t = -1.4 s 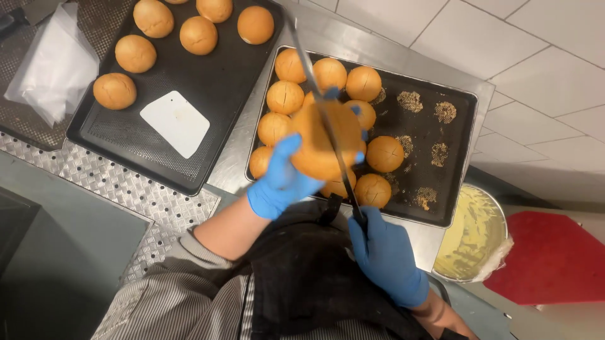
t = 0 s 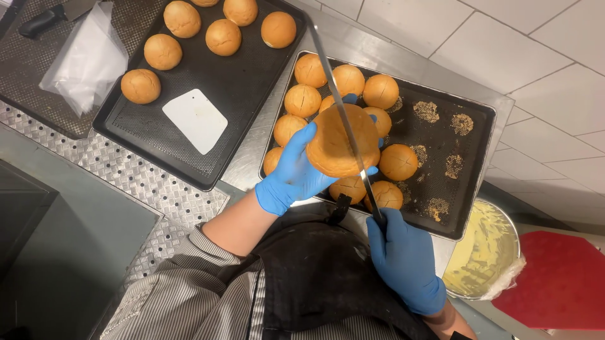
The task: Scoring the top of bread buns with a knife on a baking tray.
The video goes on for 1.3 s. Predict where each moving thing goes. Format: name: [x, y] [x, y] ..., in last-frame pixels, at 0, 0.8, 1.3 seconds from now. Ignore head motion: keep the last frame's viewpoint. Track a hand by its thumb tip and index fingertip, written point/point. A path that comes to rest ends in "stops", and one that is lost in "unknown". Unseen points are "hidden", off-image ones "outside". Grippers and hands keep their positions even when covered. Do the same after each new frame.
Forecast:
round golden bread bun: [343, 141] [351, 154] [349, 158]
left hand: [313, 122]/[352, 106] [323, 140]/[360, 121] [316, 141]/[356, 134]

